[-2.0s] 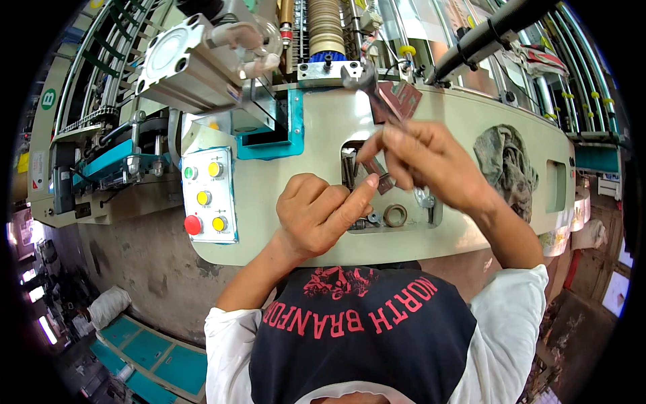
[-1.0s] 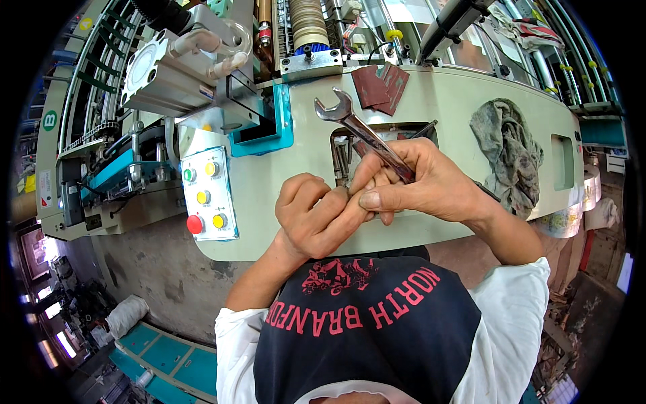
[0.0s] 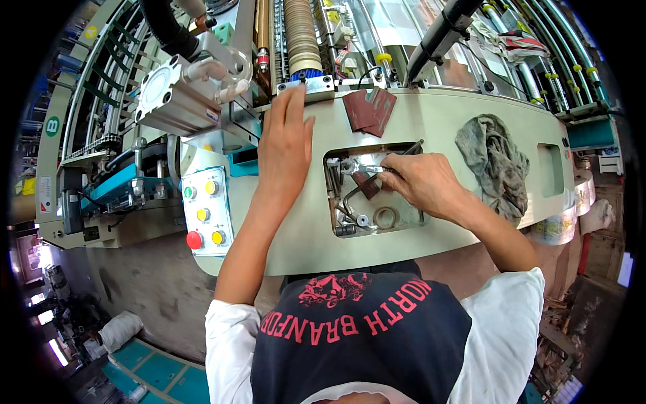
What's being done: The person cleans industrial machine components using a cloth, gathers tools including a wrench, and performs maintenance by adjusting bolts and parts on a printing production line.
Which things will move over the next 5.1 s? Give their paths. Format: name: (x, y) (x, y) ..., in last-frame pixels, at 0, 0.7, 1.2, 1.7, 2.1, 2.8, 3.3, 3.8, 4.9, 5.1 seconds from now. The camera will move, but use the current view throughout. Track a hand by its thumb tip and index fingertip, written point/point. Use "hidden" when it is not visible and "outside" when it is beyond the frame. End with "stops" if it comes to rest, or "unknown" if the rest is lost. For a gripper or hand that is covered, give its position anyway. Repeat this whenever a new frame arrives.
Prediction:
silver open-end wrench: (387, 170) (419, 188) (335, 93) (318, 102) (337, 97) (373, 90) (444, 127) stops
hex key with black handle: (464, 198) (464, 198) (464, 198) (464, 198) (464, 198) (464, 198) (464, 198) (464, 198) (328, 67) (319, 71)
left hand: (306, 120)/(303, 92) (296, 83)/(288, 76) (303, 106)/(288, 108) (292, 103)/(280, 68) (288, 95)/(286, 61) (288, 99)/(268, 61) (300, 81)/(283, 52) (298, 79)/(293, 60) (312, 218)/(316, 200) (306, 214)/(312, 195)
right hand: (383, 178)/(392, 174) (418, 192)/(422, 187) (351, 104)/(327, 85) (326, 123)/(315, 94) (319, 113)/(311, 97) (388, 99)/(387, 92) (454, 130)/(449, 122) (465, 159)/(463, 148) (352, 77)/(347, 66) (344, 80)/(341, 70)

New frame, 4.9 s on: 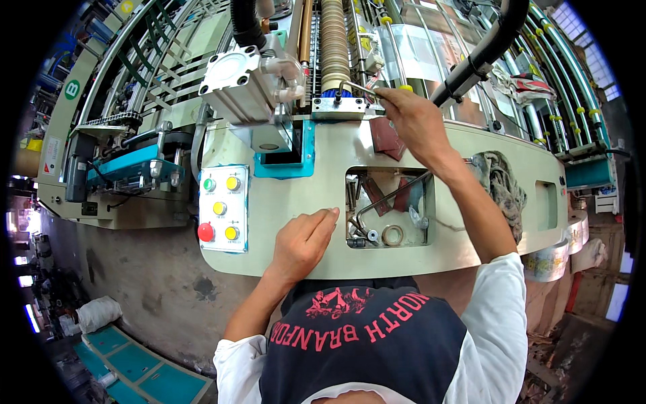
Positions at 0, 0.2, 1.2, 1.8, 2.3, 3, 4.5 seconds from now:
hex key with black handle: (369, 91) (358, 92) (358, 77) (349, 33) (357, 98) (334, 125) (340, 112)
left hand: (328, 226)/(336, 209) (323, 222)/(333, 204) (337, 207)/(349, 187) (337, 200)/(347, 182) (344, 210)/(354, 190) (336, 199)/(344, 183) (326, 195)/(333, 178)
right hand: (383, 103)/(379, 92) (374, 104)/(372, 95) (377, 75)/(370, 69) (344, 43)/(353, 42) (362, 111)/(368, 124) (321, 119)/(327, 139) (328, 119)/(332, 142)

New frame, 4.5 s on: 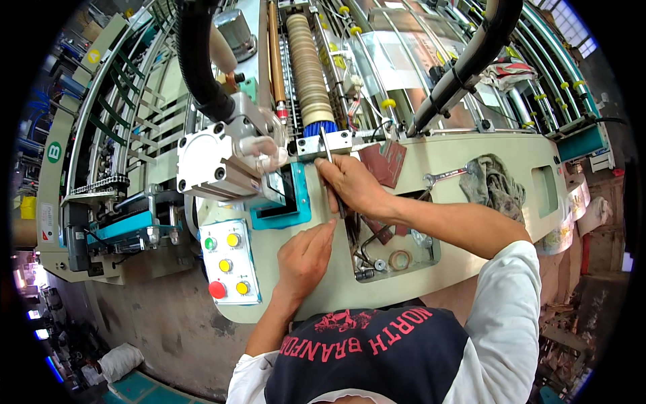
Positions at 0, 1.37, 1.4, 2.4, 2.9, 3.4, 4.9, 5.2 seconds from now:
hex key with black handle: (329, 157) (328, 111) (328, 111) (423, 152) (426, 205) (411, 220) stops
left hand: (328, 237)/(333, 221) (344, 259)/(348, 243) (345, 259)/(349, 243) (244, 283)/(235, 272) (246, 261)/(237, 245) (243, 270)/(233, 255) (249, 257)/(239, 238) (248, 255)/(236, 237)
right hand: (317, 160)/(326, 183) (345, 113)/(343, 109) (345, 113)/(343, 109) (430, 155)/(425, 154) (438, 202)/(438, 194) (357, 137)/(334, 107) (332, 130)/(332, 115) (318, 137)/(319, 116)

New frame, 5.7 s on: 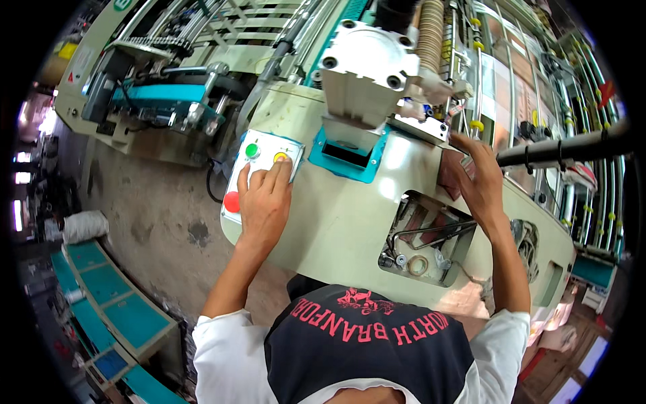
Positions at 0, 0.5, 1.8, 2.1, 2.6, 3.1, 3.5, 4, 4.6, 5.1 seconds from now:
left hand: (285, 187)/(286, 162) (289, 185)/(290, 160) (273, 174)/(277, 152) (270, 173)/(275, 149) (267, 169)/(275, 147) (268, 166)/(275, 145) (268, 166)/(274, 146) (266, 168)/(273, 147) (275, 171)/(282, 151) (278, 174)/(287, 152)
right hand: (453, 161)/(455, 135) (467, 214)/(467, 201) (462, 263)/(465, 254) (461, 274)/(465, 266) (457, 276)/(461, 270) (456, 275)/(459, 270) (455, 275)/(458, 270) (455, 275)/(459, 270) (460, 278)/(463, 271) (461, 280)/(465, 273)

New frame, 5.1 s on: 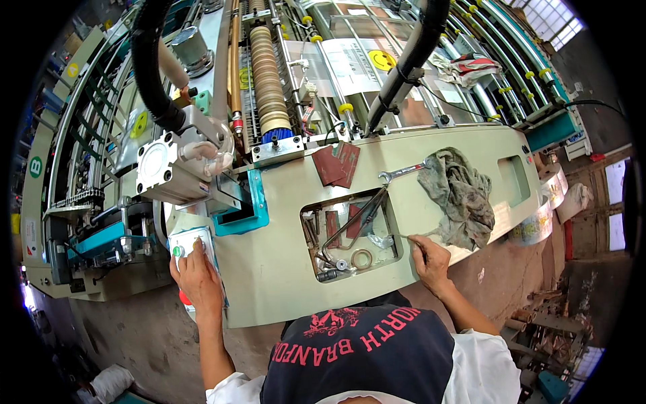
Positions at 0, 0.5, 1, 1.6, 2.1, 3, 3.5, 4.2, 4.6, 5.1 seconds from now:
left hand: (203, 259)/(198, 239) (203, 262)/(199, 240) (199, 261)/(195, 239) (194, 259)/(191, 240) (195, 261)/(191, 243) (194, 273)/(184, 253) (202, 290)/(193, 274) (199, 283)/(191, 266) (196, 287)/(190, 268) (225, 283)/(220, 265)

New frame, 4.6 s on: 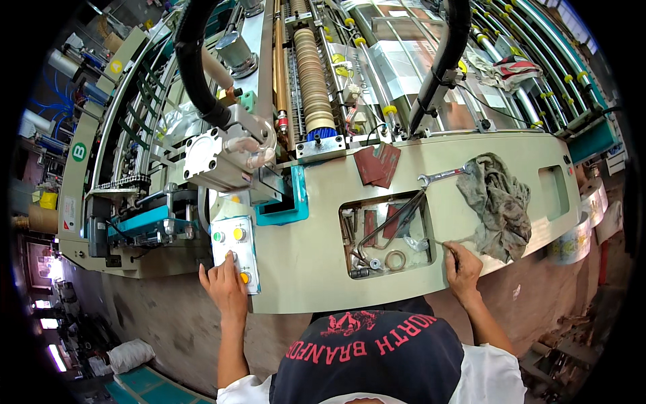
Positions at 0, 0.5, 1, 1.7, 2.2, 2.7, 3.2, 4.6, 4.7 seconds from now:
left hand: (233, 270)/(229, 252) (261, 269)/(259, 251) (337, 259)/(341, 240) unknown
right hand: (450, 251)/(449, 244) (447, 252)/(447, 244) (454, 252)/(453, 240) (359, 151)/(352, 138) (327, 142)/(321, 128) (322, 144)/(319, 124) (323, 142)/(331, 129) (338, 139)/(324, 110) (337, 139)/(324, 110)

